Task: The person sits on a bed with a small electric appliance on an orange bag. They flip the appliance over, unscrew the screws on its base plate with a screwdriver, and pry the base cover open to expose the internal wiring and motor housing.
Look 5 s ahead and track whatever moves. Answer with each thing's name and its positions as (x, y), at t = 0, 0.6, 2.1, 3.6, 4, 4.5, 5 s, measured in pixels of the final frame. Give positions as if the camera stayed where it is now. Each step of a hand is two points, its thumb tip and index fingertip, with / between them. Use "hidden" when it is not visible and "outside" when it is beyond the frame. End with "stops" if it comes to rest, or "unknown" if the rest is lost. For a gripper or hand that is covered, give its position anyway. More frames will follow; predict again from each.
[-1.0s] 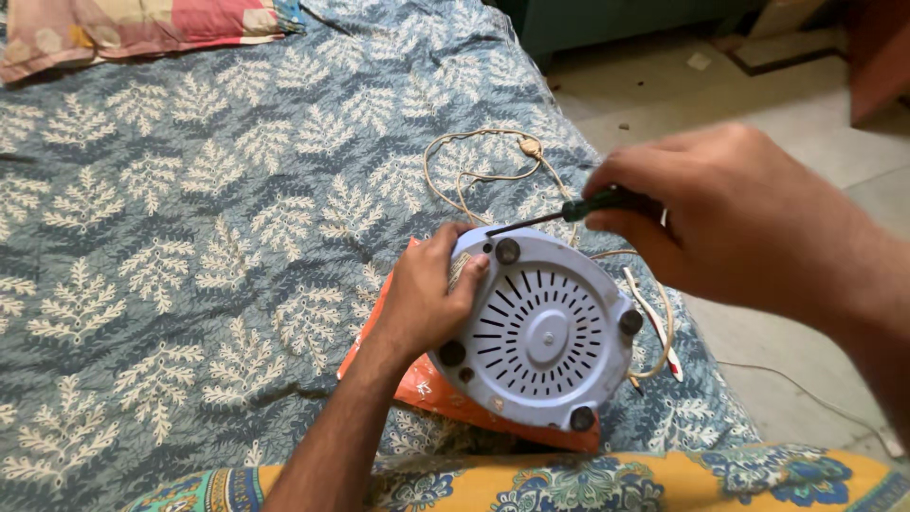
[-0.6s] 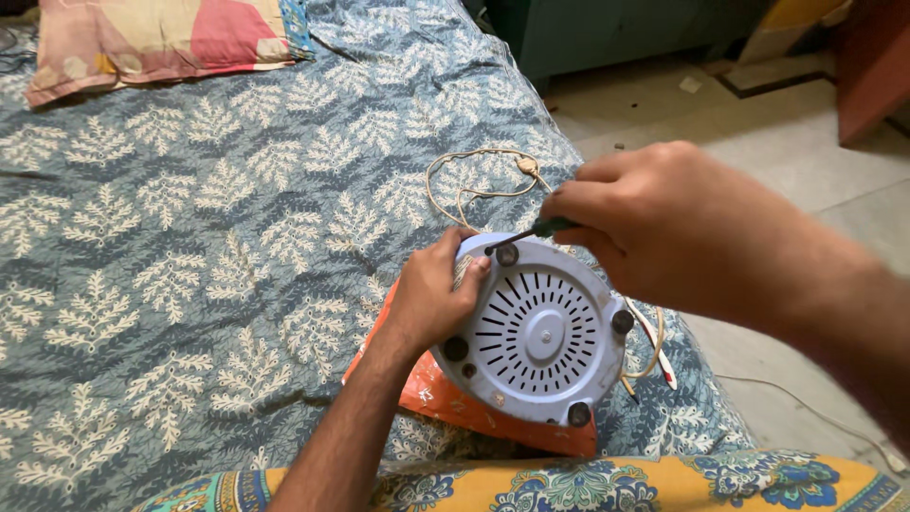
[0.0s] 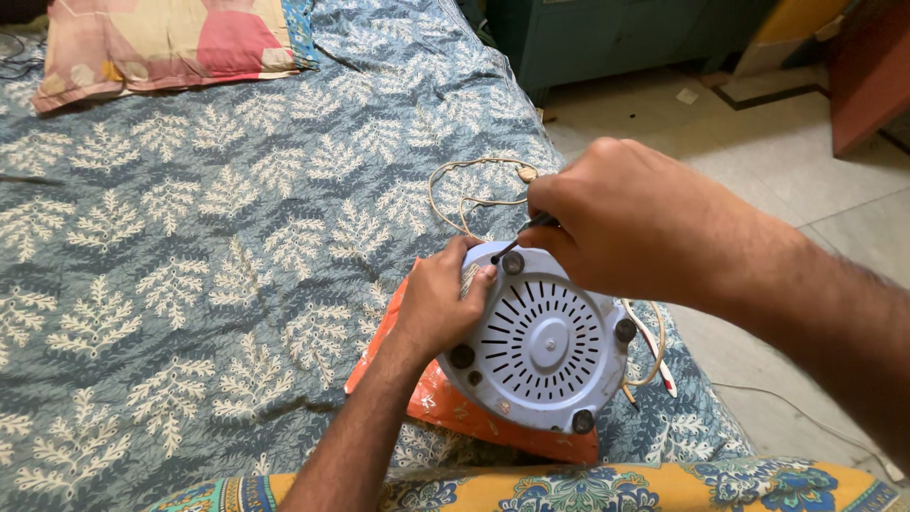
lavender round electric appliance: (537, 334) (533, 324) (553, 333) (545, 346) (550, 385) (549, 370) (547, 364)
green-handled screwdriver: (535, 223) (502, 234) (526, 244) (578, 243) (584, 302) (578, 307) (563, 297)
left hand: (489, 271)/(478, 249) (479, 260)/(470, 242) (505, 266)/(488, 248) (513, 301)/(475, 263) (512, 347)/(487, 306) (515, 325)/(485, 293) (512, 318)/(483, 286)
right hand: (522, 242)/(560, 233) (523, 236)/(542, 220) (555, 230)/(544, 210) (589, 229)/(639, 239) (604, 322)/(666, 316) (589, 322)/(650, 331) (568, 312)/(631, 325)

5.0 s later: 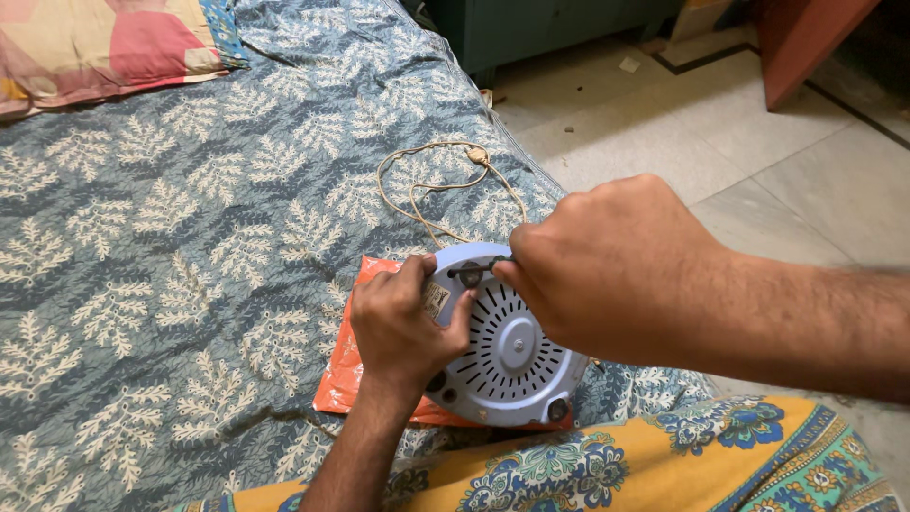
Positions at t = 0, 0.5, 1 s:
left hand: (467, 294)/(433, 266) (468, 292)/(435, 265) (485, 281)/(450, 241)
right hand: (510, 276)/(571, 281) (517, 280)/(565, 285) (544, 264)/(564, 246)

